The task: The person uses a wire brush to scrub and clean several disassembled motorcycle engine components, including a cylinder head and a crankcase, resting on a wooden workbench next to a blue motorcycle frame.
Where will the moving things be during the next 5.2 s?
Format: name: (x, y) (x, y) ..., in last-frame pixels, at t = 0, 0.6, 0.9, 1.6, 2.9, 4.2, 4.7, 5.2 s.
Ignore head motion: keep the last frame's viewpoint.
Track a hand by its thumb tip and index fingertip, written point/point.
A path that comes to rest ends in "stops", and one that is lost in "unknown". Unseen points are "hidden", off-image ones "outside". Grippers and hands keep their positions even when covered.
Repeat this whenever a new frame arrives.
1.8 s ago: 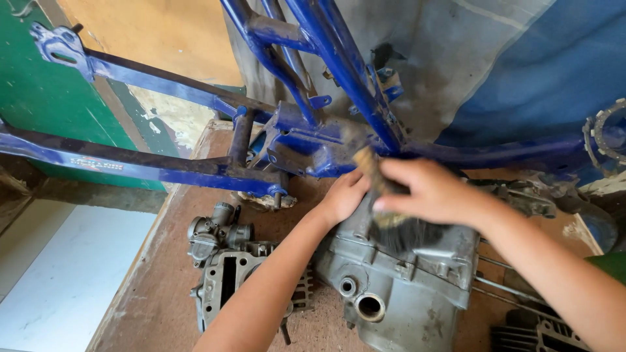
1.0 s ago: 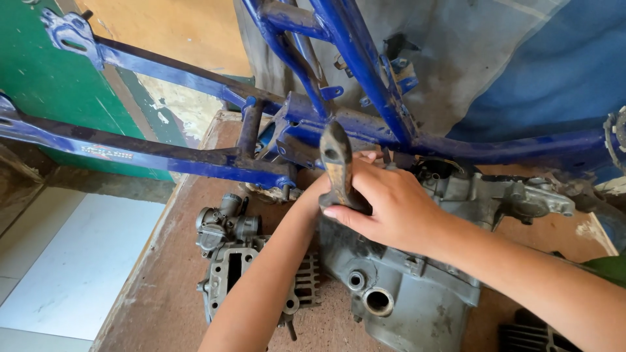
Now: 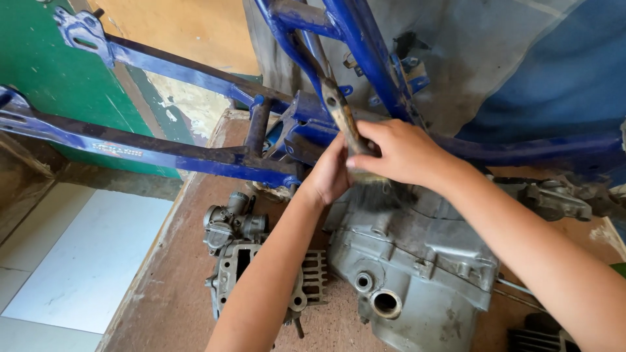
wooden-handled brush with black bristles: (356, 145) (391, 116) (400, 110) (425, 114) (478, 130) (487, 237) (479, 264) (460, 251)
left hand: (345, 120)/(372, 134) (340, 125)/(378, 134) (363, 140)/(373, 133) (385, 166)/(392, 149) (399, 159)/(406, 167) (390, 162)/(394, 175) (396, 165)/(396, 178) (390, 165)/(392, 175)
right hand: (351, 159)/(359, 144) (370, 130)/(386, 110) (380, 118)/(386, 97) (427, 90)/(427, 80) (494, 95)/(494, 89) (485, 233)/(462, 221) (474, 253)/(454, 258) (456, 238)/(430, 232)

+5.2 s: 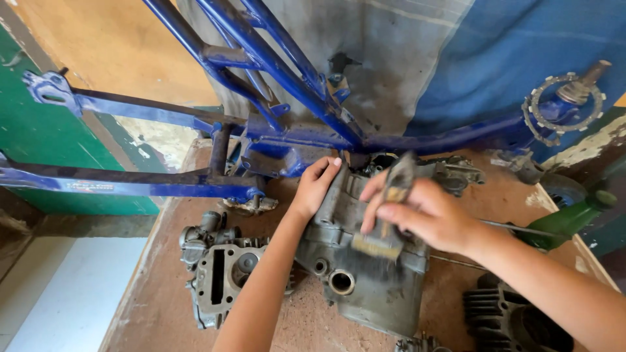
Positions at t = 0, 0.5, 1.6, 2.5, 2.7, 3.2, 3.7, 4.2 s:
wooden-handled brush with black bristles: (386, 217) (368, 226) (340, 231) (289, 246) (298, 244) (299, 219) (286, 196) (272, 184)
left hand: (338, 162)/(342, 170) (342, 161)/(346, 168) (343, 165)/(344, 162) (303, 262)/(308, 248) (310, 270)/(314, 255) (303, 240)/(305, 226) (306, 210)/(296, 198) (287, 186)/(285, 175)
right hand: (381, 207)/(363, 207) (360, 210)/(343, 206) (324, 228)/(319, 239) (361, 161)/(361, 150) (361, 164)/(359, 156) stops

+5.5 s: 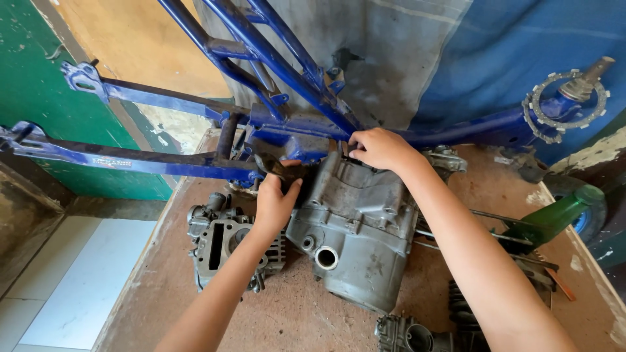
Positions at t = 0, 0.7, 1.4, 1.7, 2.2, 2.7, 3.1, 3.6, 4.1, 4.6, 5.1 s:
wooden-handled brush with black bristles: (286, 173) (296, 176) (402, 134) (472, 169) (467, 202) (491, 205) (438, 173) (488, 198) (474, 208) (460, 205) (459, 206)
left hand: (297, 183)/(300, 163) (303, 184)/(310, 165) (388, 170)/(387, 108) (368, 163)/(372, 142) (384, 164)/(382, 144) (380, 164)/(375, 154) (366, 164)/(387, 165) (361, 168)/(382, 169) (365, 161)/(382, 170) stops
right hand: (354, 154)/(353, 148) (356, 155)/(355, 149) (379, 130)/(373, 106) (455, 155)/(430, 127) (445, 203)/(445, 182) (463, 196)/(459, 175) (425, 174)/(424, 160) (464, 198)/(463, 183) (448, 208)/(447, 189) (436, 221)/(431, 204) (437, 223)/(435, 202)

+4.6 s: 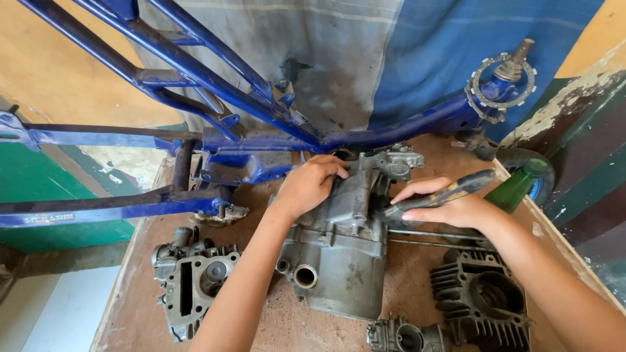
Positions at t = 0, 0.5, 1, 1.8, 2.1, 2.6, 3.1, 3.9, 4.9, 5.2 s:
wooden-handled brush with black bristles: (423, 202) (422, 203) (418, 210) (393, 229) (383, 248) (400, 207) (419, 212) (440, 178) (417, 191) (435, 190)
right hand: (402, 221)/(395, 205) (404, 223)/(399, 202) (405, 227)/(398, 212) (384, 254)/(374, 240) (380, 276)/(367, 258) (388, 230)/(376, 210) (415, 230)/(402, 219) (422, 186)/(418, 168) (408, 202)/(400, 186) (424, 199)/(415, 186)

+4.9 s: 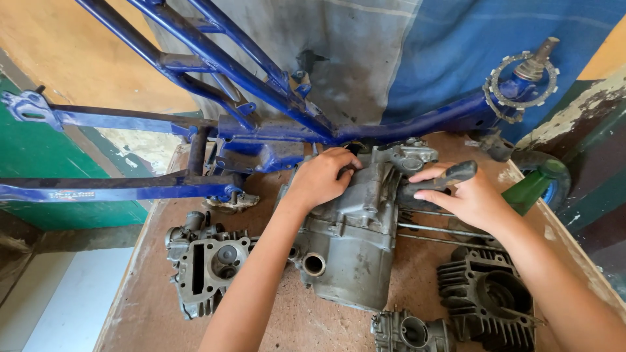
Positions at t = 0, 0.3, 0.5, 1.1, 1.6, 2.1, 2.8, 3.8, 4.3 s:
wooden-handled brush with black bristles: (430, 185) (449, 185) (464, 177) (469, 176) (447, 177) (452, 185) (442, 185) (448, 183) (449, 184)
right hand: (421, 196)/(414, 180) (438, 194)/(429, 181) (453, 178)/(443, 169) (454, 174)/(452, 162) (436, 176)/(434, 166) (438, 186)/(433, 177) (428, 185)/(422, 178) (438, 177)/(430, 172) (438, 178)/(432, 170)

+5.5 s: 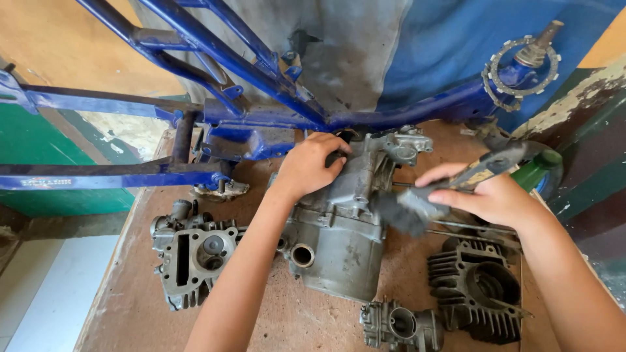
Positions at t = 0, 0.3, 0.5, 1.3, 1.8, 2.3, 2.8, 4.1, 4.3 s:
wooden-handled brush with black bristles: (445, 189) (443, 199) (445, 181) (486, 148) (455, 143) (412, 125) (404, 98) (472, 113) (458, 116)
left hand: (338, 162)/(346, 153) (339, 162)/(347, 154) (340, 163)/(348, 154) (339, 161)/(346, 154) (340, 161)/(348, 155) (341, 157)/(348, 149) (335, 148)/(342, 136) stops
right hand: (436, 199)/(421, 186) (437, 212)/(422, 193) (425, 189)/(415, 165) (464, 150)/(483, 121) (433, 147)/(435, 123) (394, 130)/(395, 111) (390, 103)/(393, 89) (469, 102)/(466, 104) (451, 109)/(451, 110)

